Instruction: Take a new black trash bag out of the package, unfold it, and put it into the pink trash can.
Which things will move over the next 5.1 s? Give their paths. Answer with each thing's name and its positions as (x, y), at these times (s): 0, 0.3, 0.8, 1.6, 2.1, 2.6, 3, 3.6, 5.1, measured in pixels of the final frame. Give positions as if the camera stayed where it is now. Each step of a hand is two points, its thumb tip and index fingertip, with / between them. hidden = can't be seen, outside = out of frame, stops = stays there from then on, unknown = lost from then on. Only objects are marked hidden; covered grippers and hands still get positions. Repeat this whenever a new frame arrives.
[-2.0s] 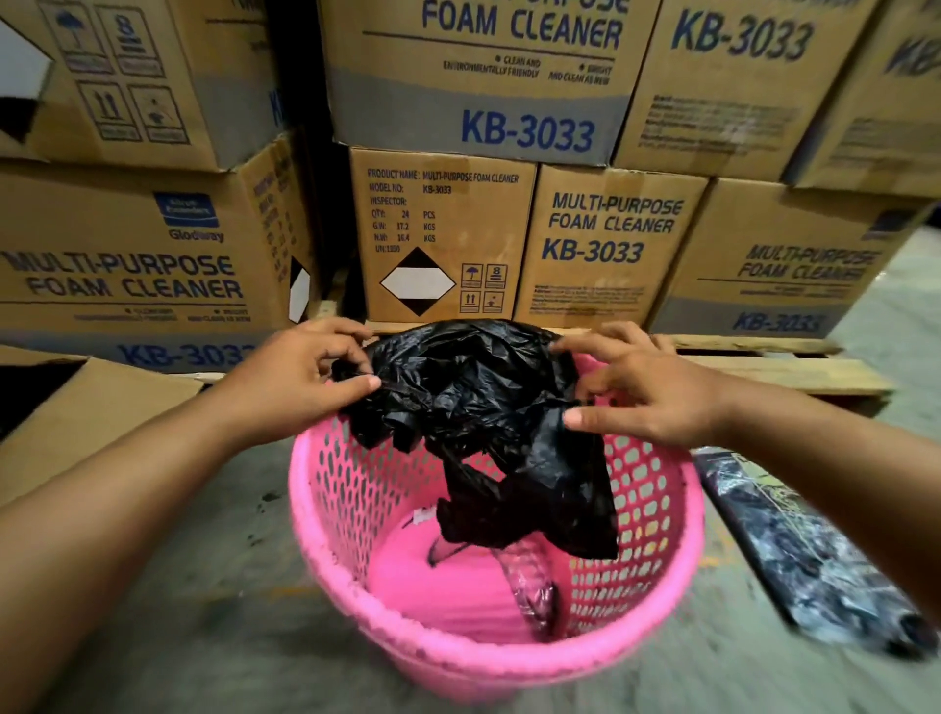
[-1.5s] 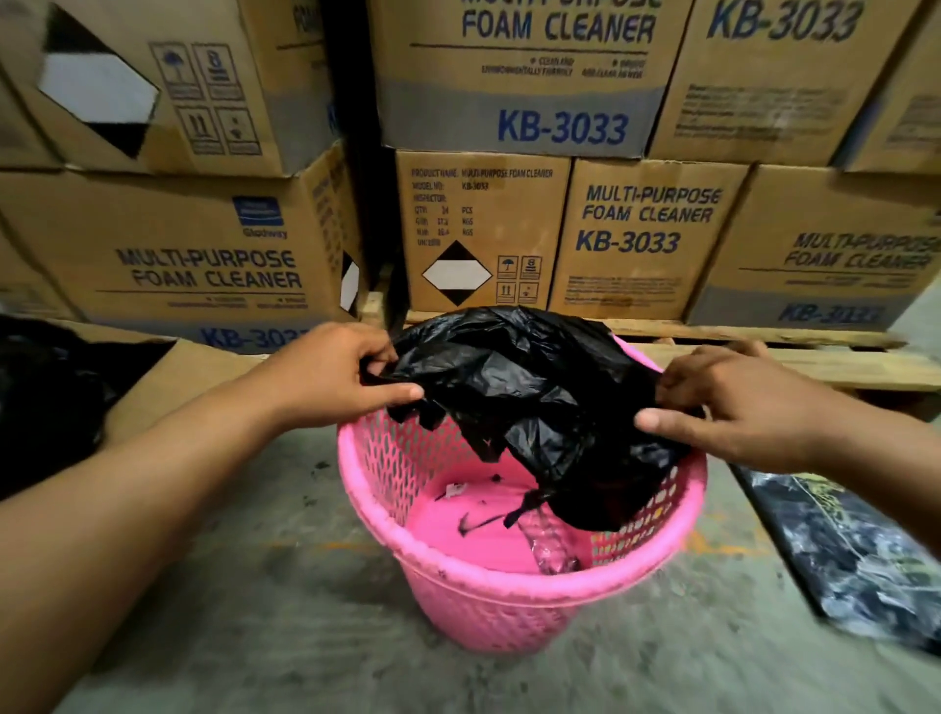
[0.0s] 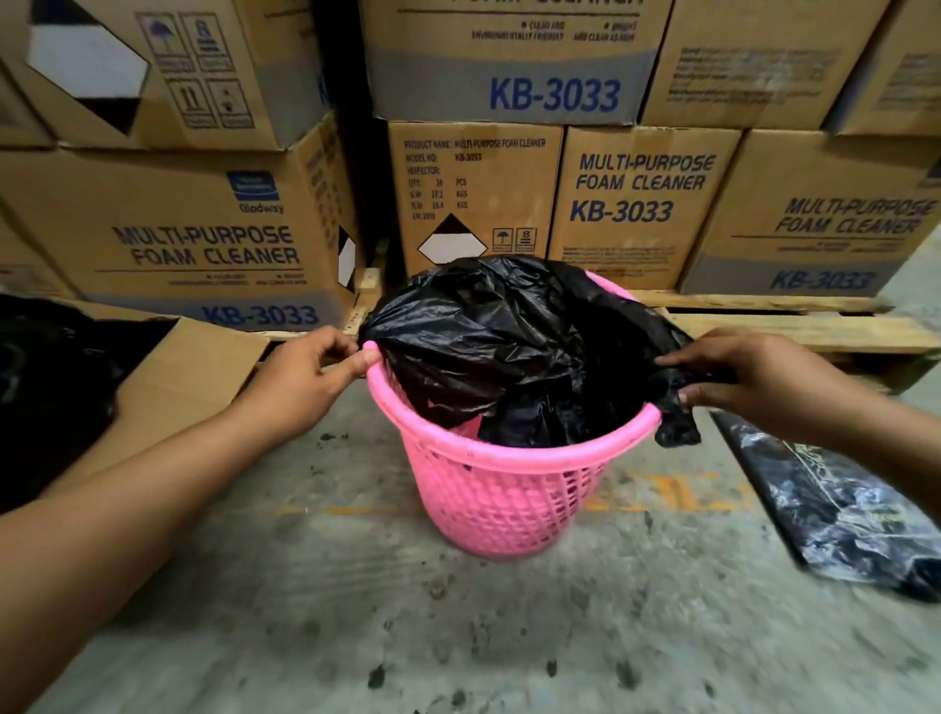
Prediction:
black trash bag: (515, 346) (523, 332) (523, 334) (548, 327) (520, 334) (523, 338) (539, 330) (526, 337) (526, 373)
left hand: (377, 353)/(361, 365) (385, 342)/(347, 358) (455, 371)/(452, 331) (404, 335)/(408, 327) (372, 321)/(372, 331) (458, 390)/(467, 340) (428, 334)/(448, 337) (416, 381)/(424, 383) (448, 365)/(413, 299)
right hand: (674, 403)/(656, 366) (698, 375)/(689, 371) (608, 380)/(603, 343) (756, 351)/(742, 345) (610, 354)/(595, 333) (627, 431)/(620, 418) (639, 405)/(631, 397) (644, 424)/(636, 411) (602, 312)/(624, 293)

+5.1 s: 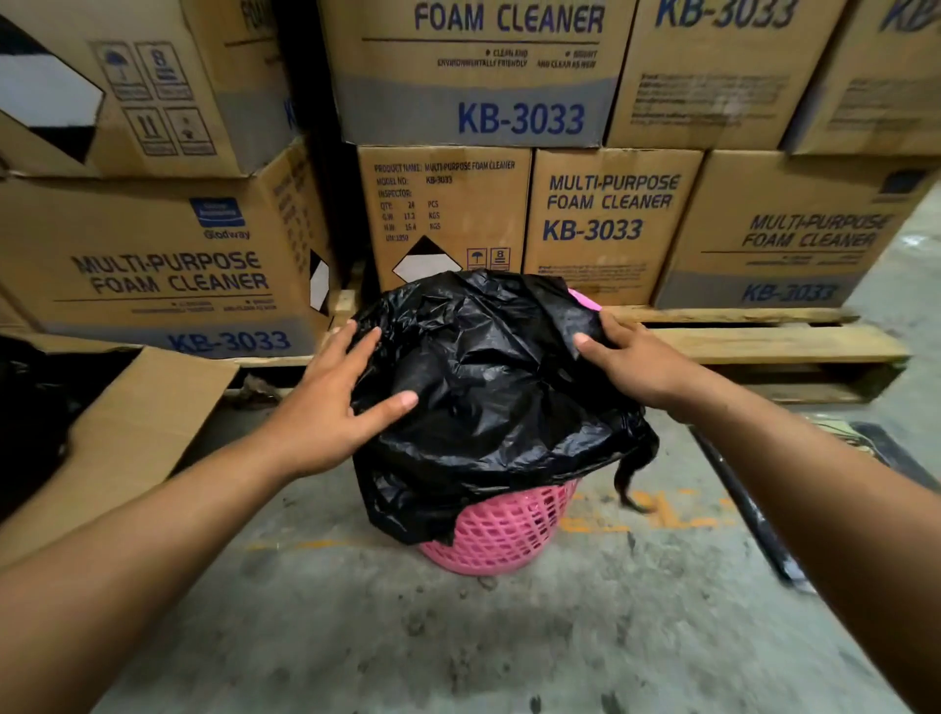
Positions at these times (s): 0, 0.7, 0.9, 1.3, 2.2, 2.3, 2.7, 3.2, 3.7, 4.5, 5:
pink trash can: (500, 515) (500, 515) (500, 515) (500, 515) (500, 515) (500, 515) (500, 515) (500, 515) (500, 515) (504, 533) (509, 536)
left hand: (413, 394)/(379, 325) (404, 297)/(379, 274) (426, 326)/(390, 286) (399, 298)/(367, 269) (492, 319)/(492, 271) (462, 420)/(475, 342) (442, 450)/(445, 379) (449, 451)/(392, 407) (482, 484)/(491, 464) (467, 471)/(435, 425) (434, 431)/(414, 371)
right hand: (572, 334)/(595, 313) (554, 267)/(569, 287) (559, 281)/(571, 313) (656, 279)/(629, 313) (514, 271)/(514, 264) (529, 401)/(503, 359) (544, 414)/(542, 384) (528, 432)/(579, 459) (569, 467)/(570, 462) (595, 374)/(602, 335) (647, 299)/(623, 314)

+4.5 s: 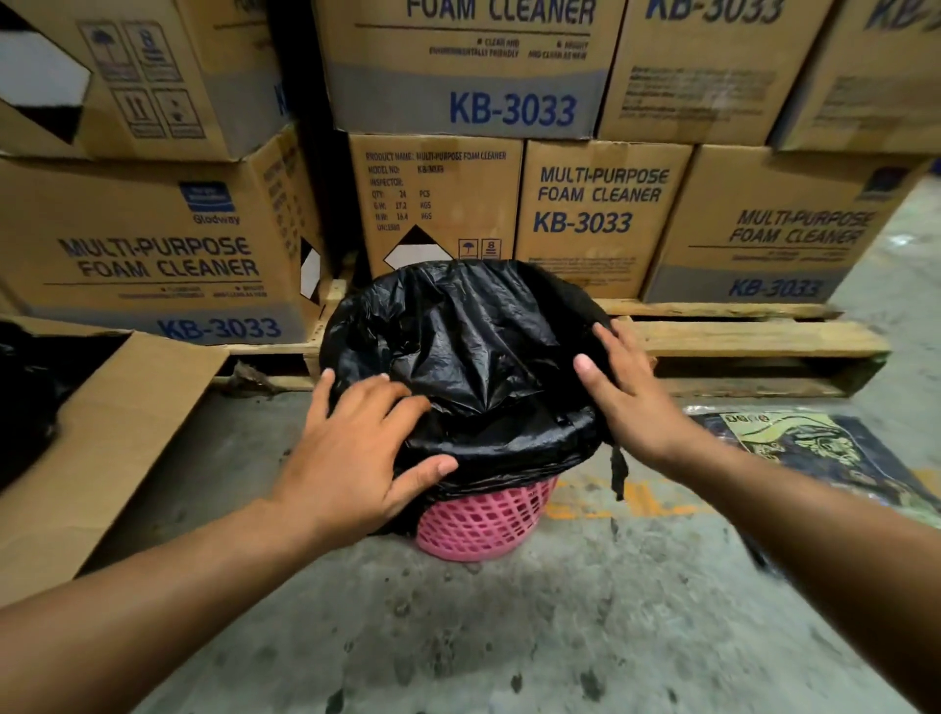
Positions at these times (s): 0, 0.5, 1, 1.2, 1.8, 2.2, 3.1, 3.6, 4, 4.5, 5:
black trash bag: (473, 380) (472, 395) (455, 402) (460, 399) (470, 410) (465, 404) (456, 396) (462, 397) (471, 391) (465, 386) (463, 382)
pink trash can: (485, 512) (491, 516) (431, 544) (409, 533) (398, 533) (390, 533) (390, 533) (390, 533) (468, 543) (467, 533) (467, 528)
left hand: (449, 450)/(420, 408) (416, 410)/(399, 354) (409, 444)/(387, 429) (416, 456)/(370, 464) (418, 453)/(435, 372) (401, 450)/(422, 367) (461, 442)/(389, 460) (377, 356)/(339, 310) (367, 341)/(315, 321) (350, 323)/(322, 323) (366, 326)/(321, 316)
right hand: (576, 359)/(585, 323) (627, 287)/(606, 303) (485, 379)/(464, 339) (531, 396)/(495, 355) (503, 443)/(509, 399) (479, 449)/(485, 423) (493, 445)/(544, 439) (560, 358)/(568, 321) (580, 346)/(603, 316) (576, 349)/(595, 314) (567, 352)/(593, 315)

